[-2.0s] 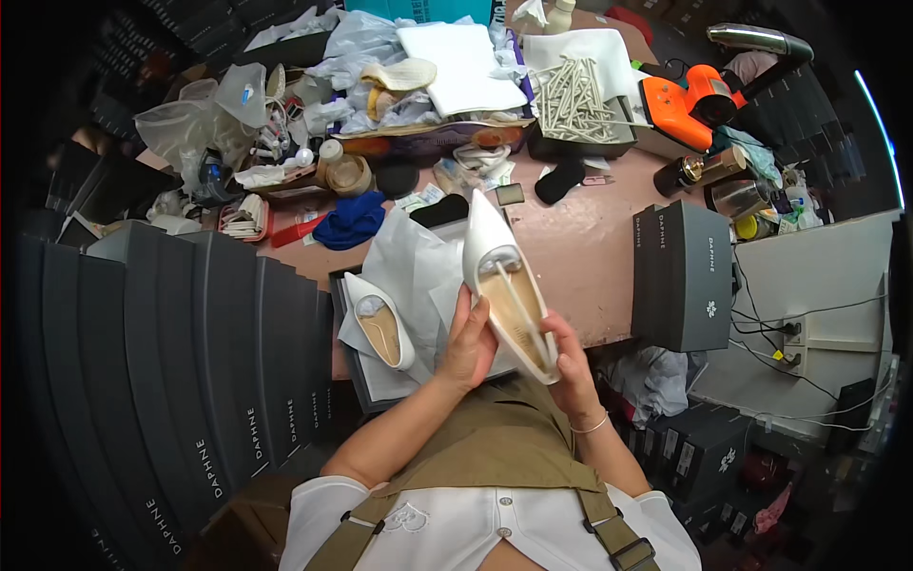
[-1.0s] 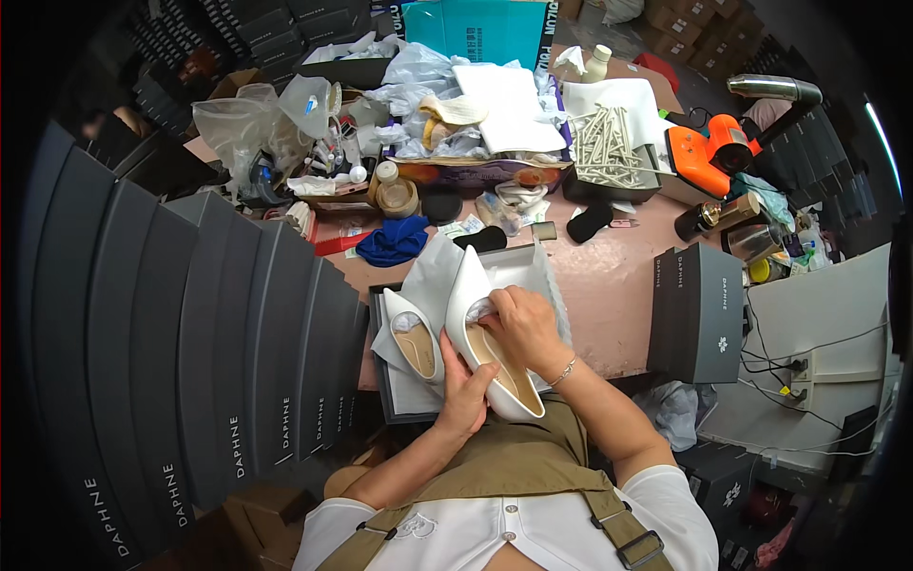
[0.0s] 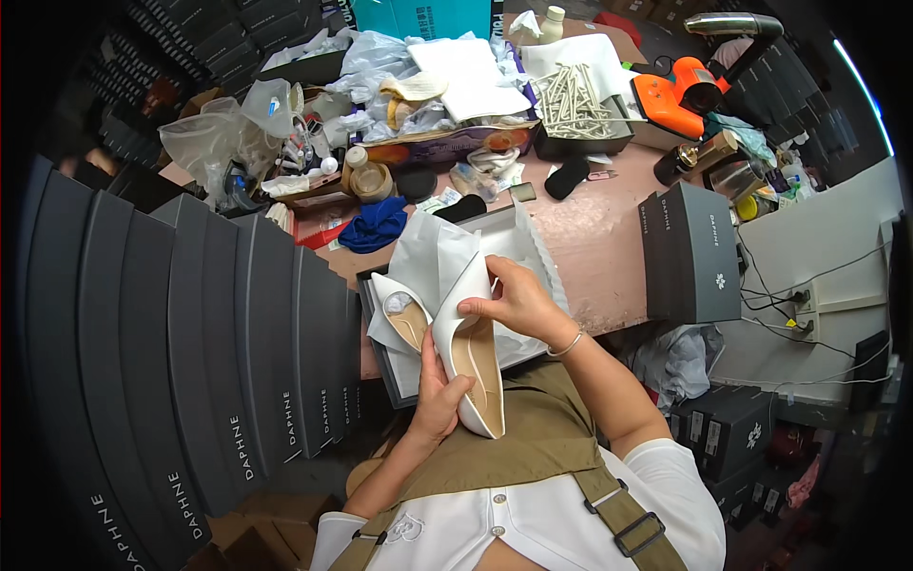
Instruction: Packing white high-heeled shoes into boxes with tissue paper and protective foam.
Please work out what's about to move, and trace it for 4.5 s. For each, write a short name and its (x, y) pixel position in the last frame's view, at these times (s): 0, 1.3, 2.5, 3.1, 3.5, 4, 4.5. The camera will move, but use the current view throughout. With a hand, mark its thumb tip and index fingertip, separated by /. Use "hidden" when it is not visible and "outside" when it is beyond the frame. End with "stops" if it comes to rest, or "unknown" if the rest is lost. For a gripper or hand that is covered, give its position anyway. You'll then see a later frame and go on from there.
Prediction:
white high-heeled shoe: (468, 350) (464, 367) (454, 393) (462, 385) (461, 386) (463, 389) (471, 386)
left hand: (469, 381)/(438, 323) (430, 330)/(457, 324) (430, 300)/(448, 300) (439, 292)/(456, 295) (439, 305)/(453, 311) (427, 299)/(447, 294) (450, 303)/(467, 303)
right hand: (464, 306)/(478, 270) (466, 350)/(469, 345) (426, 376)/(434, 345) (465, 364)/(465, 346) (455, 351)/(462, 344) (440, 355)/(454, 347) (464, 397)/(457, 368)

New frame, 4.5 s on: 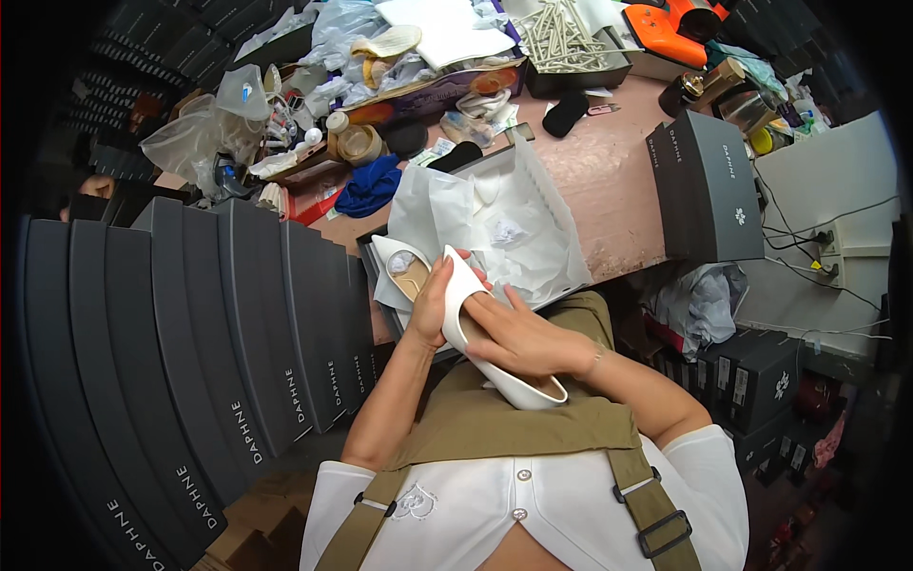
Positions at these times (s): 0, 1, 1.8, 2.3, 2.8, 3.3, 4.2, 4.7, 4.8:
white high-heeled shoe: (478, 343) (461, 317) (462, 315) (480, 312) (458, 303) (478, 316) (493, 318) (489, 297) (476, 293)
crumpled tissue paper wad: (508, 233) (508, 233) (508, 233) (508, 233) (485, 192) (463, 291) (474, 295) (482, 264) (472, 260)
white foam toe insert: (488, 190) (484, 188) hidden hidden (442, 280) hidden hidden hidden hidden
left hand: (448, 257)/(467, 255) (406, 302)/(465, 290) (418, 294)/(465, 280) (443, 296)/(477, 286) (426, 293)/(460, 281) (454, 306)/(474, 298) (480, 307)/(481, 289) (488, 314)/(486, 287) (467, 311)/(460, 282)
right hand: (469, 355)/(461, 325) (486, 191)/(487, 181) (463, 343)/(454, 326) (469, 296)/(470, 290) (492, 197)/(493, 188) (486, 284)/(460, 222) (498, 304)/(479, 288) (488, 267)/(484, 192) (474, 270)/(483, 184)

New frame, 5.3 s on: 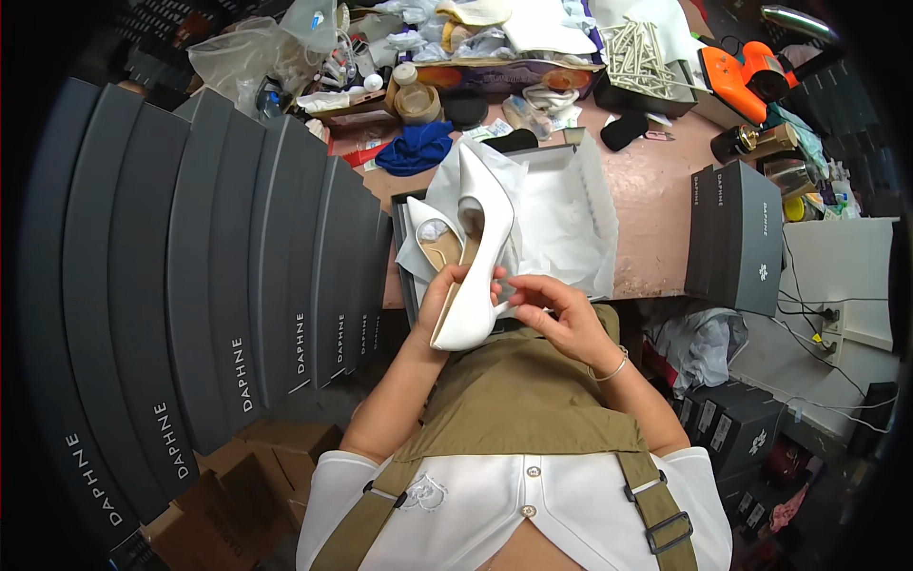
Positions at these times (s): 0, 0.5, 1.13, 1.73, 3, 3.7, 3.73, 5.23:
white high-heeled shoe: (481, 257) (474, 267) (418, 302) (458, 323) (491, 300) (494, 321) (492, 320) (481, 355)
crumpled tissue paper wad: (469, 210) (439, 242) (405, 280) hidden hidden hidden hidden hidden
small white wiping cloth: (551, 101) (551, 101) (551, 101) (551, 101) (553, 108) (603, 183) (586, 209) (516, 351)
left hand: (463, 267)/(499, 265) (462, 278)/(502, 269) (403, 324)/(426, 314) (440, 336)/(465, 334) (479, 240)/(505, 248) (483, 232)/(517, 239) (481, 233)/(516, 241) (471, 264)/(511, 267)
right hand: (517, 315)/(512, 286) (494, 337)/(486, 317) (453, 272)/(450, 244) (476, 318)/(476, 252) (580, 105)/(581, 110) (605, 226)/(597, 218) (594, 240)/(590, 230) (512, 339)/(501, 321)

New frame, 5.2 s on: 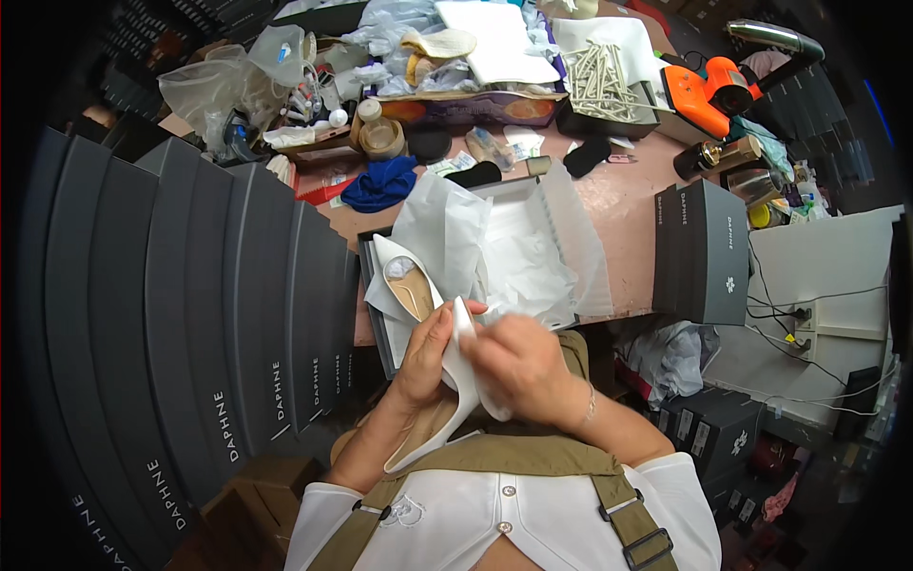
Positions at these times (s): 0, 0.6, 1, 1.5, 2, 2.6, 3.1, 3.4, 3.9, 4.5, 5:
white high-heeled shoe: (455, 393) (423, 388) (443, 381) (429, 346) (462, 373) (420, 338) (406, 313) (490, 268) (530, 278) (510, 286) (487, 284)
small white wiping cloth: (489, 388) (522, 381) (510, 383) (519, 382) (524, 356) (529, 331) (505, 361) (478, 336) (589, 324) (570, 331) (538, 348)
left hand: (441, 305)/(480, 304) (406, 384)/(426, 321) (442, 386)/(429, 295) (420, 324)/(420, 262) (475, 365)/(457, 277) (427, 291)/(447, 263) (412, 264)/(454, 253) (400, 260)/(437, 251) (421, 288)/(431, 285) (406, 302)/(417, 281) (406, 293)/(428, 266)
right hand: (485, 377)/(473, 361) (532, 364)/(525, 362) (511, 383)/(504, 372) (529, 357)/(520, 351) (504, 339)/(492, 315) (538, 292)/(537, 289) (509, 344)/(509, 337) (504, 340)/(502, 333) (605, 284)/(594, 282) (588, 292)/(579, 292) (545, 324)/(539, 327)

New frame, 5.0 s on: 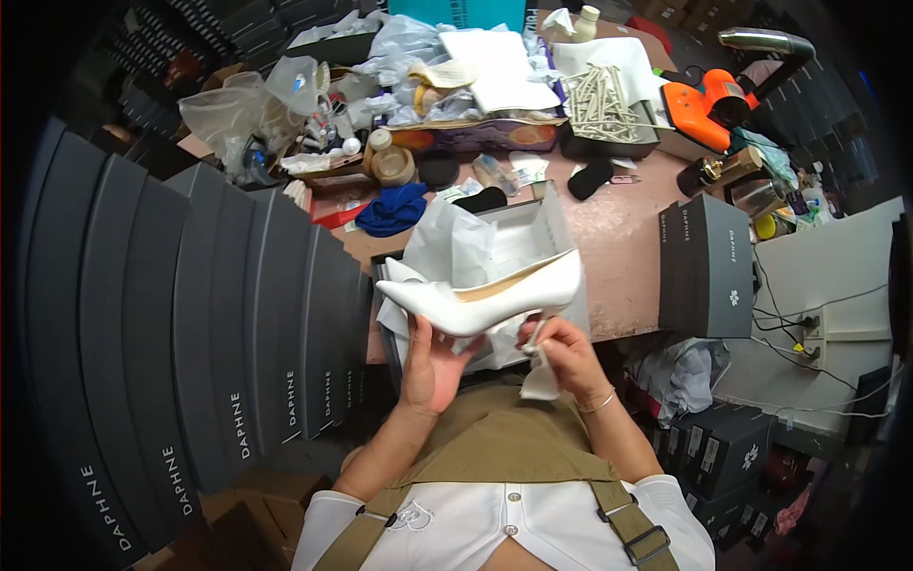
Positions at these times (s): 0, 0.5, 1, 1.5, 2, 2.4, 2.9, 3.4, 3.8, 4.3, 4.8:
white high-heeled shoe: (485, 303) (446, 274) (464, 259) (489, 271) (452, 311) (459, 311) (532, 279) stops
white high-heeled shoe: (402, 273) (402, 273) (402, 273) (418, 302) (391, 317) (397, 312) (456, 322) (443, 326) (467, 322) (473, 329) (507, 335)
crumpled tissue paper wad: hidden (429, 255) (456, 254) (483, 253) (456, 297) (463, 296) (530, 265) stops
small white wiping cloth: (539, 365) (600, 223) (534, 189) stops
left hand: (412, 313)/(435, 288) (384, 272)/(436, 255) (396, 263)/(443, 241) (417, 322)/(422, 319) (409, 374)/(395, 332) (410, 371)/(400, 329) (449, 367)/(443, 335) (442, 375)/(442, 345) (470, 386)/(447, 342) (474, 394)/(463, 356) (472, 388)/(469, 357)
right hand: (545, 342)/(540, 345) (600, 179)/(596, 179) (529, 296)/(526, 246) (515, 348)/(520, 301) (485, 393)/(492, 331) (501, 381)/(501, 329) (473, 310)/(492, 252) (462, 317)/(471, 266) (480, 322)/(484, 280) (477, 319)/(468, 307) (501, 304)/(471, 294)

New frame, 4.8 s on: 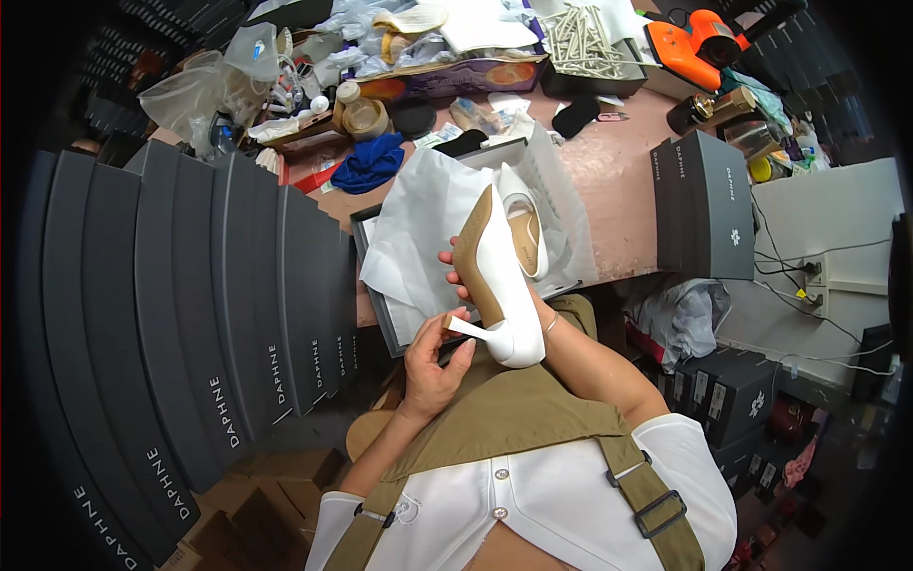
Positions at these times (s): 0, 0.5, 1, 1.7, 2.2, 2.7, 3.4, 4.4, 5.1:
white high-heeled shoe: (524, 221) (524, 221) (524, 219) (538, 205) (579, 201) (580, 200) (570, 286) (525, 240) hidden
white high-heeled shoe: (496, 278) (439, 268) (399, 259) (395, 270) (392, 281) (392, 281) (392, 281) (392, 281) hidden
thin white protective shoe bag: (415, 231) (415, 231) (415, 231) (445, 232) (452, 229) (422, 186) (541, 182) (512, 242) (413, 220)
left hand: (466, 342)/(459, 309) (446, 315)/(408, 270) (410, 270)/(379, 242) (472, 188)/(456, 178) (458, 195)/(445, 178) (387, 149)/(386, 156) (462, 233)/(481, 208) (531, 323)/(548, 307) (382, 245)/(387, 231)
right hand: (489, 248)/(456, 242) (462, 263)/(451, 228) (523, 289)/(529, 258) (532, 277)/(539, 249) (622, 243)/(580, 227) (627, 243)/(591, 224) (616, 309)/(584, 286) (536, 268)/(527, 237) (517, 263)/(543, 218)

